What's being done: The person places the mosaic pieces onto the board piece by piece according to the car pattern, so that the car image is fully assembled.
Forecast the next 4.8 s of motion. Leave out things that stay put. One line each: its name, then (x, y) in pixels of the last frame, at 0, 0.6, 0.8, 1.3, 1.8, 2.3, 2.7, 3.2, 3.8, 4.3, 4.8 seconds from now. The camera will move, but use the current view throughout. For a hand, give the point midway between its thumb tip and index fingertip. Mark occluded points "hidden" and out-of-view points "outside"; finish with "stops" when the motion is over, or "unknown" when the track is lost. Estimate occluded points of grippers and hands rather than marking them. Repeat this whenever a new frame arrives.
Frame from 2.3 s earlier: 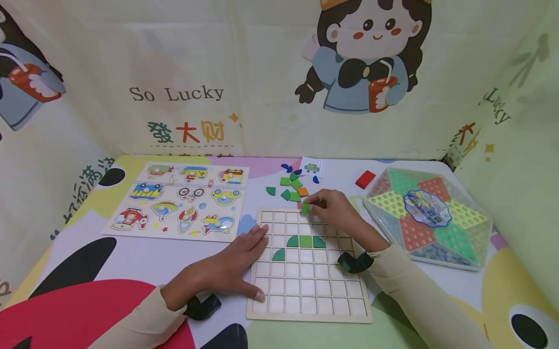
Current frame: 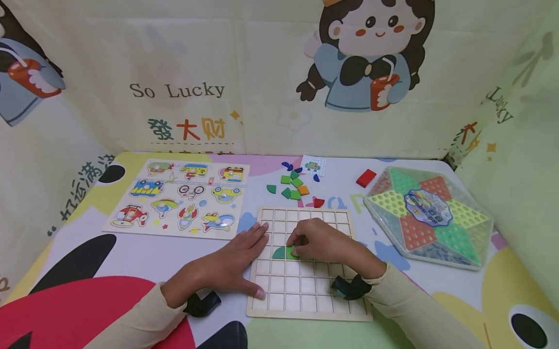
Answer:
orange square tile: (303, 190) (303, 190) (303, 190) (303, 190) (303, 190) (302, 190) (303, 190) (303, 191) (306, 201) (306, 218) (307, 232)
right hand: (289, 253) (291, 229) (294, 222) (301, 200) (306, 188) (303, 187) (302, 190) (302, 191) (306, 199) (305, 216) (306, 232)

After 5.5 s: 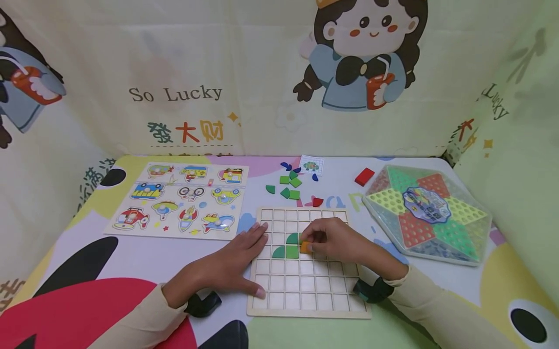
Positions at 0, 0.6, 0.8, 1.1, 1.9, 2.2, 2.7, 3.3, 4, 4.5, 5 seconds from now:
right hand: (305, 247) (304, 251) (302, 253) (302, 250) (312, 215) (316, 206) (320, 198) (314, 201) (311, 200) (312, 199) (316, 204)

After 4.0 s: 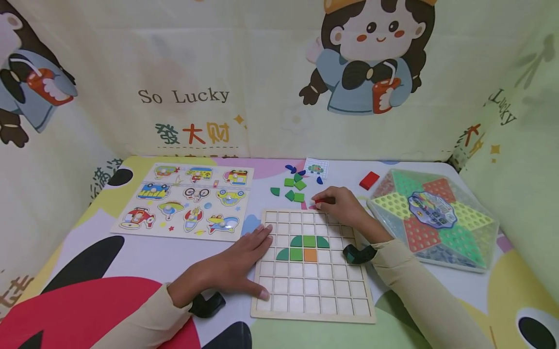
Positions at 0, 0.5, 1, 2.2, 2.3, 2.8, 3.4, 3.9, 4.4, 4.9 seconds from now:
red quarter-circle tile: (319, 205) (319, 201) (325, 205) (322, 247) (322, 249) (323, 255) stops
right hand: (315, 202) (316, 202) (321, 206) (321, 251) (320, 251) (321, 255) (320, 257) (320, 256) (320, 256) (319, 245)

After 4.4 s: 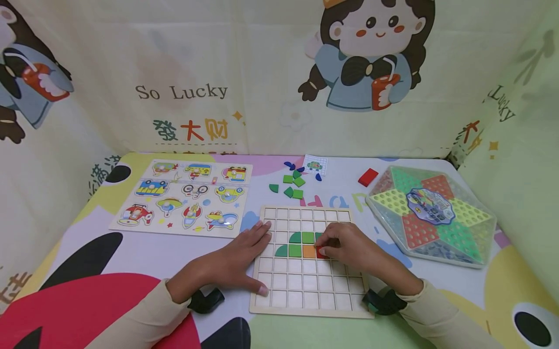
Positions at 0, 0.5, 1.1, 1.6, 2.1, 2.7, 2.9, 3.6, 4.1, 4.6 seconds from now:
right hand: (319, 253) (318, 242) (311, 212) (305, 197) (293, 186) (287, 190) (286, 191) (283, 191) (285, 187) (297, 198)

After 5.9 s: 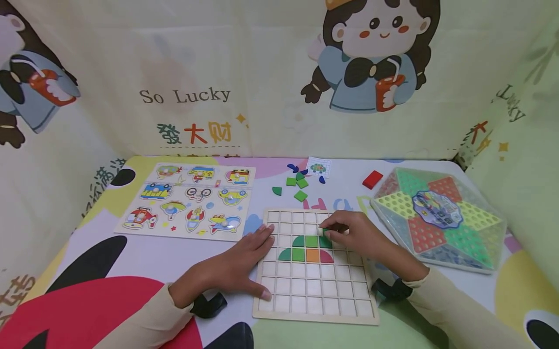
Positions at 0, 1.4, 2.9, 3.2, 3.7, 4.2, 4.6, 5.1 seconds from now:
dark green quarter-circle tile: (328, 234) (339, 257) stops
right hand: (324, 234) (336, 255) (308, 211) (293, 206) (280, 191) (274, 183) (273, 189) (272, 191)

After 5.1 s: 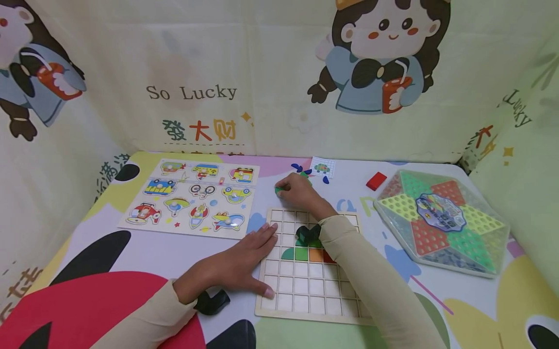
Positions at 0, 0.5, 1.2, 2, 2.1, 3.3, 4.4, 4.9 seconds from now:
dark green quarter-circle tile: (279, 191) (278, 191) (287, 195) (290, 234) (290, 238) (287, 264) stops
right hand: (276, 190) (276, 192) (284, 196) (285, 235) (284, 238) (284, 268) stops

